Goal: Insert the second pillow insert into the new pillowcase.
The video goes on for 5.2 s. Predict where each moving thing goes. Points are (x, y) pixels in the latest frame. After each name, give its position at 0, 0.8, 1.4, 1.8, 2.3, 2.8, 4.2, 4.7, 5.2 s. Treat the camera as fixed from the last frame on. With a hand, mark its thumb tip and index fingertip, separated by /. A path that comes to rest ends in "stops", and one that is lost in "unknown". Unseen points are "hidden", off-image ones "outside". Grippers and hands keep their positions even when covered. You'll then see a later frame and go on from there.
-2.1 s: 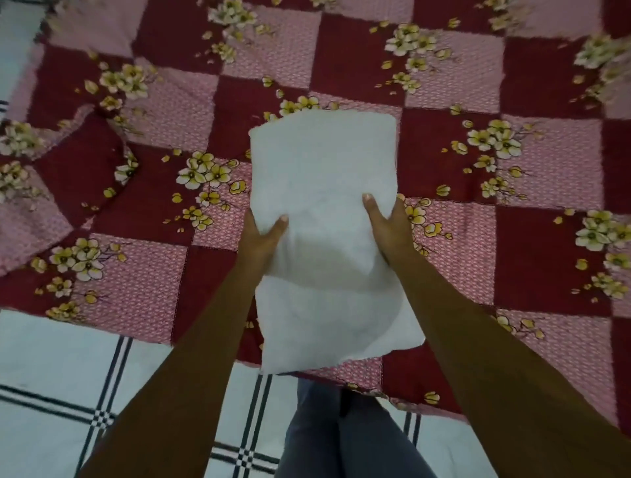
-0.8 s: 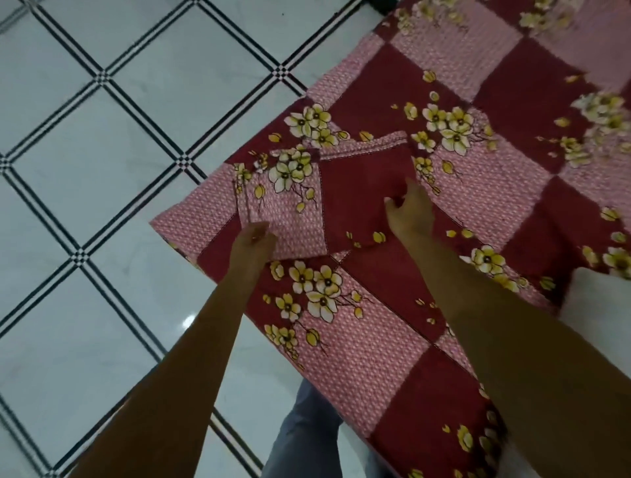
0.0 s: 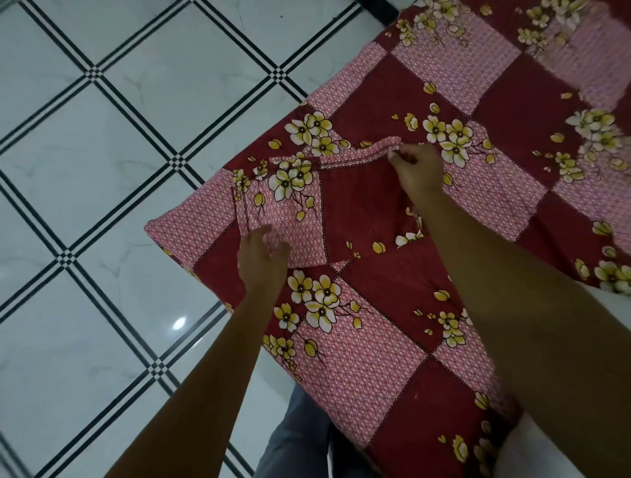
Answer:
white pillow insert: (552, 448) (552, 448) (552, 448) (552, 448) (552, 448) (552, 448) (552, 448) outside outside
red and pink floral pillowcase: (323, 205) (333, 268) (350, 261) (389, 263) (413, 254) (435, 246) (434, 282) stops
left hand: (287, 239)/(271, 225) (291, 322)/(276, 308) (259, 351)/(266, 336) (334, 292)/(323, 287) unknown
right hand: (389, 154)/(390, 161) (382, 321)/(385, 316) (469, 263)/(468, 255) (570, 296)/(550, 284) unknown

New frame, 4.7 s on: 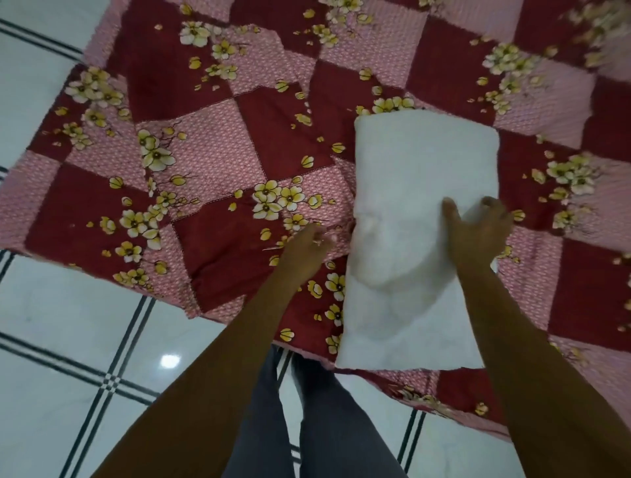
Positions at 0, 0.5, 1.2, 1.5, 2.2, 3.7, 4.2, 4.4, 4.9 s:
white pillow insert: (422, 239) (430, 277) (323, 378) (320, 387) (328, 378) (296, 333) (302, 320) (305, 320) (290, 315)
red and pink floral pillowcase: (237, 168) (237, 168) (218, 169) (227, 164) (227, 163) (222, 147) (221, 148) (216, 151) (218, 157)
left hand: (332, 238)/(327, 229) (379, 256)/(380, 241) (237, 248)/(234, 248) (246, 250)/(244, 243) (257, 245)/(256, 240) (334, 178)/(327, 177) (200, 265)/(185, 249) (202, 269)/(192, 258) (220, 312)/(227, 302)
right hand: (446, 201)/(479, 203) (466, 244)/(464, 239) (373, 347)/(380, 326) (359, 365)/(378, 335) (372, 373)/(383, 350) (298, 277)/(314, 226) (225, 320)/(272, 272) (242, 331)/(256, 264) (257, 274)/(272, 250)

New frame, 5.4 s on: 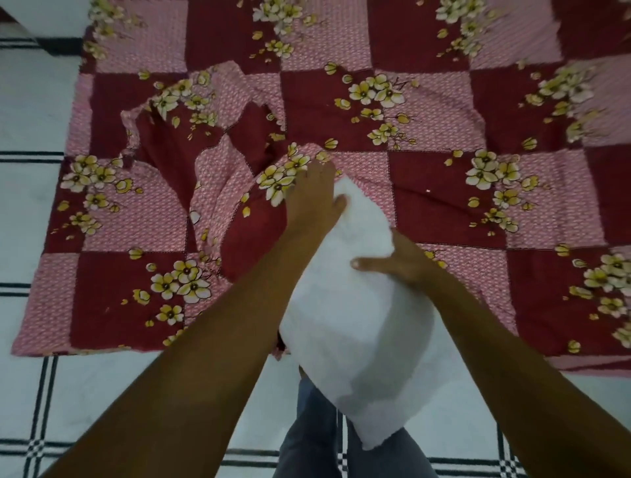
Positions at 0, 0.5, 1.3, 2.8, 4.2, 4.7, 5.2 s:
white pillow insert: (370, 310) (388, 318) (391, 306) (390, 313) (397, 260) (410, 260) (370, 306)
red and pink floral pillowcase: (242, 187) (290, 182) (275, 181) (317, 200) (297, 199) (309, 191) (331, 198)
left hand: (340, 194)/(328, 170) (432, 218)/(419, 225) (279, 296)/(272, 284) (467, 202)/(461, 208) (324, 359)/(314, 361) (409, 187)/(407, 178) (439, 235)/(436, 236)
right hand: (355, 266)/(360, 236) (364, 249)/(359, 231) (320, 322)/(339, 271) (396, 235)/(389, 216) (366, 267)/(356, 265) (383, 277)/(377, 263) (379, 258)/(368, 251)

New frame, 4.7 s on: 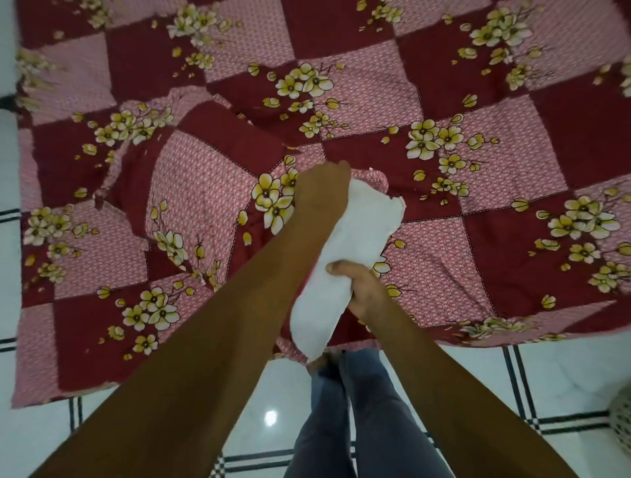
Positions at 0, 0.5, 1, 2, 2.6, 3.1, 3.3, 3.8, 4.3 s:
white pillow insert: (345, 251) (326, 302) (313, 309) (329, 246) (353, 207) (304, 247) (285, 262) (313, 214) hidden
red and pink floral pillowcase: (237, 202) (250, 207) (240, 208) (229, 213) (228, 211) (227, 210) (224, 209) (227, 205) (234, 209)
left hand: (336, 176)/(335, 167) (367, 221)/(366, 222) (302, 347)/(284, 319) (312, 341)/(299, 307) (288, 314)/(283, 322) (272, 320)/(264, 308) (269, 309)/(256, 283) (284, 239)/(294, 200) (315, 250)/(347, 207)
right hand: (326, 272)/(322, 259) (334, 250)/(320, 246) (319, 248)/(304, 248) (325, 313)/(312, 309) (373, 188)/(372, 168) (363, 183)/(364, 178) (356, 191)/(360, 192) (350, 200)/(346, 197) (372, 166)/(360, 182)

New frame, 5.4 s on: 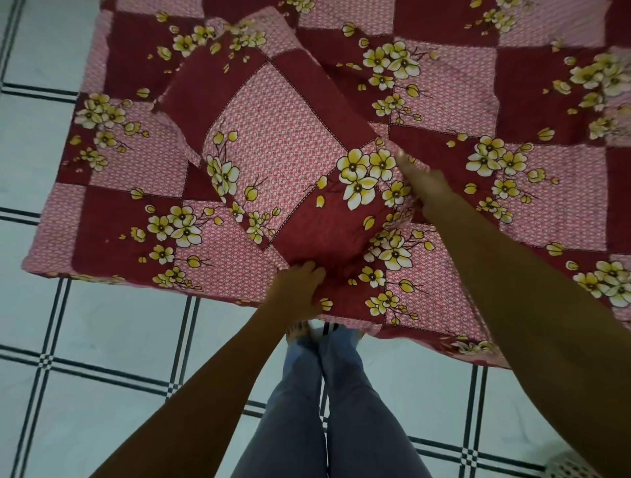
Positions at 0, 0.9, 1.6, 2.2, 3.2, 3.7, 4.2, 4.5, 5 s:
red and pink floral pillowcase: (286, 158) outside (415, 173) (404, 159) (392, 164) (392, 169) (416, 169) (412, 169) (458, 158)
left hand: (322, 303)/(319, 278) outside/(409, 3) (336, 206)/(326, 214) (402, 153)/(376, 116) (405, 109)/(380, 67) (391, 204)/(361, 170) (409, 225)/(385, 195) (364, 139)/(337, 153) (421, 109)/(391, 123)
right hand: (395, 152)/(423, 174) (452, 88)/(452, 91) (386, 294)/(400, 302) (448, 159)/(453, 154) (432, 72)/(446, 49) (467, 205)/(487, 188) (507, 195)/(505, 193) (478, 126)/(473, 135) (536, 104)/(533, 103)

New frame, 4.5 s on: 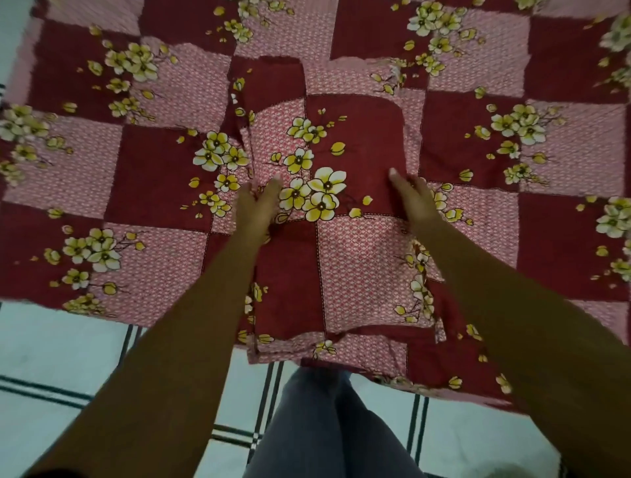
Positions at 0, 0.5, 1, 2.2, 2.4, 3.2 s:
red and pink floral pillowcase: (330, 207) (365, 204) outside outside outside outside
left hand: (279, 177)/(260, 185) (325, 156)/(305, 163) outside outside outside outside
right hand: (389, 172)/(393, 176) (433, 159)/(437, 155) outside outside outside outside

